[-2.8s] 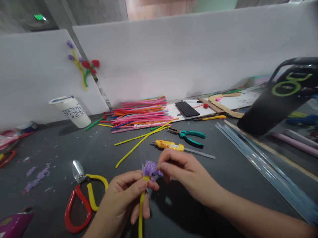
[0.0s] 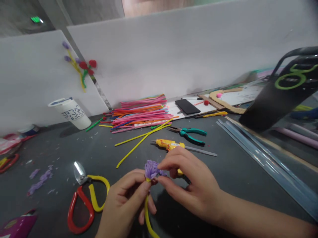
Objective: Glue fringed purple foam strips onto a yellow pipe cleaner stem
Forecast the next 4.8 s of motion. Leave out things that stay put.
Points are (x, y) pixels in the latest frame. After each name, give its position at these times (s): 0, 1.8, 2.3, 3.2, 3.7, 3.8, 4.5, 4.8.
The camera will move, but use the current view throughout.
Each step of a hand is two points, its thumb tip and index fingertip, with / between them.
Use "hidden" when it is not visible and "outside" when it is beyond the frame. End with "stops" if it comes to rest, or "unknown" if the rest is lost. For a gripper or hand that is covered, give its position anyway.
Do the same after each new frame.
yellow pipe cleaner stem with purple foam flower: (149, 180) hidden (142, 173) (136, 160) (120, 157) (128, 163) (142, 168) (145, 170)
yellow hot glue gun: (172, 145) (172, 145) (172, 145) (174, 158) (172, 143) stops
right hand: (161, 176)/(159, 175) (159, 195)/(164, 206) (155, 172)/(151, 170) (154, 124)/(157, 143) (147, 162)/(145, 156) (138, 182)/(136, 181) (157, 165)/(153, 162) (155, 169)/(147, 166)

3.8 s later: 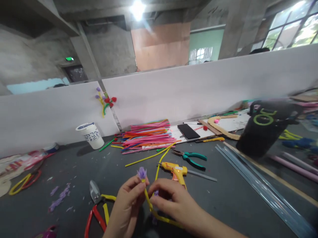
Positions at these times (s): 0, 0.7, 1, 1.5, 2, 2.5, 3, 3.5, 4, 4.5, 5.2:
yellow pipe cleaner stem with purple foam flower: (144, 182) (154, 187) (157, 189) stops
left hand: (147, 183)/(147, 180) (155, 186)/(157, 195) (157, 191)/(159, 198) (156, 194)/(159, 198) (156, 194)/(159, 197) (156, 194)/(159, 199) (156, 195)/(160, 201) (156, 193)/(161, 199) (155, 194)/(161, 198) (155, 194)/(161, 199) (156, 191)/(159, 200)
right hand: (151, 198)/(150, 197) (166, 185)/(163, 182) (164, 187)/(158, 185) (163, 187)/(160, 187) (162, 187)/(159, 184) (162, 187)/(160, 186) (162, 186)/(160, 185) (163, 189)/(160, 185) (164, 187)/(160, 186) stops

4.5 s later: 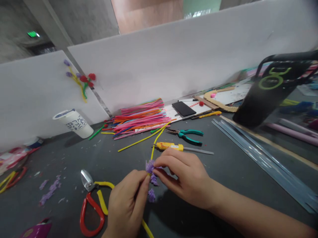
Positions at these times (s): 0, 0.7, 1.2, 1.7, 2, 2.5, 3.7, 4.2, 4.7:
yellow pipe cleaner stem with purple foam flower: (149, 174) (149, 174) (141, 167) (129, 163) (126, 170) (134, 184) (143, 192) (152, 202) (154, 203)
yellow hot glue gun: (171, 146) (171, 146) (171, 146) (167, 150) (166, 122) (167, 143) (172, 153) stops
left hand: (147, 179)/(155, 182) (148, 175)/(152, 184) (142, 165)/(146, 171) (130, 162)/(133, 164) (126, 170)/(131, 171) (131, 188)/(135, 185) (149, 198)/(149, 183) (151, 204)/(161, 194) (150, 204)/(162, 195)
right hand: (156, 169)/(152, 170) (158, 169)/(154, 168) (162, 152)/(169, 160) (168, 152)/(171, 150) (166, 135)/(167, 136) (160, 154)/(163, 155) (150, 194)/(150, 203) (152, 197)/(152, 202) (151, 197)/(152, 199)

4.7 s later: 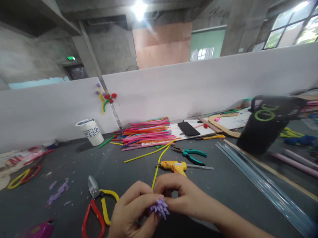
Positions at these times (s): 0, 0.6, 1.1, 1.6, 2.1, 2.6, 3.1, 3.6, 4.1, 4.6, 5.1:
yellow pipe cleaner stem with purple foam flower: (159, 208) (158, 203) (153, 192) (154, 189) (154, 188) (154, 190) (166, 189) (162, 205) (163, 214) stops
left hand: (155, 209)/(166, 199) (155, 206)/(164, 197) (160, 193)/(157, 198) (157, 190)/(155, 187) (155, 186)/(154, 187) (157, 189)/(156, 192) (154, 187)/(153, 191) (163, 212)/(168, 191) (165, 218)/(172, 202) (168, 222)/(173, 208) (167, 219)/(170, 214)
right hand: (156, 203)/(157, 206) (159, 204)/(159, 208) (153, 201)/(155, 208) (153, 199)/(158, 207) (152, 197)/(157, 206) (151, 198)/(157, 207) (166, 197)/(160, 206) (156, 209)/(160, 218) (160, 218)/(168, 222) (160, 221)/(162, 226) (159, 224)/(163, 230)

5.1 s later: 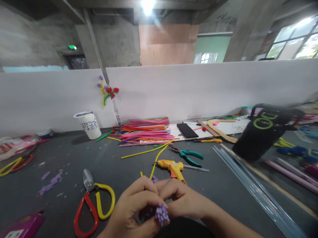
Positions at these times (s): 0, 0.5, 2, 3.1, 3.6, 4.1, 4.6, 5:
yellow pipe cleaner stem with purple foam flower: (161, 213) (161, 216) (156, 184) (134, 166) (143, 174) (146, 176) (145, 177) (135, 169)
left hand: (165, 216)/(169, 212) (165, 217)/(168, 215) (155, 190)/(156, 182) (137, 164)/(137, 169) (150, 175)/(146, 180) (156, 180)/(152, 181) (156, 181)/(152, 182) (144, 170)/(142, 176)
right hand: (157, 221)/(160, 226) (159, 222)/(160, 228) (159, 188)/(153, 195) (154, 195)/(152, 197) (156, 177)/(157, 181) (155, 181)/(154, 174) (155, 184)/(156, 172) (160, 187)/(157, 184)

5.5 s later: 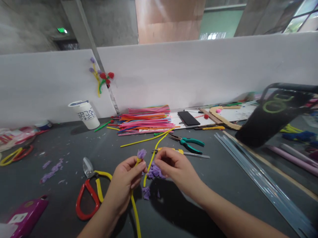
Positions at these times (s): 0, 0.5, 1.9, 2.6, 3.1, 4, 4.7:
yellow pipe cleaner stem with purple foam flower: (139, 161) (145, 171) (149, 172) (139, 160) (147, 165) (141, 165) (136, 164)
left hand: (148, 161)/(146, 168) (149, 173)/(153, 175) (149, 176)/(160, 172) (141, 159)/(148, 169) (149, 163)/(156, 175) (151, 166)/(148, 176) (148, 164)/(144, 181)
right hand: (154, 162)/(157, 166) (166, 163)/(166, 169) (168, 164)/(165, 169) (164, 152)/(167, 165) (160, 157)/(159, 160) (153, 177)/(150, 179) (157, 164)/(160, 170)

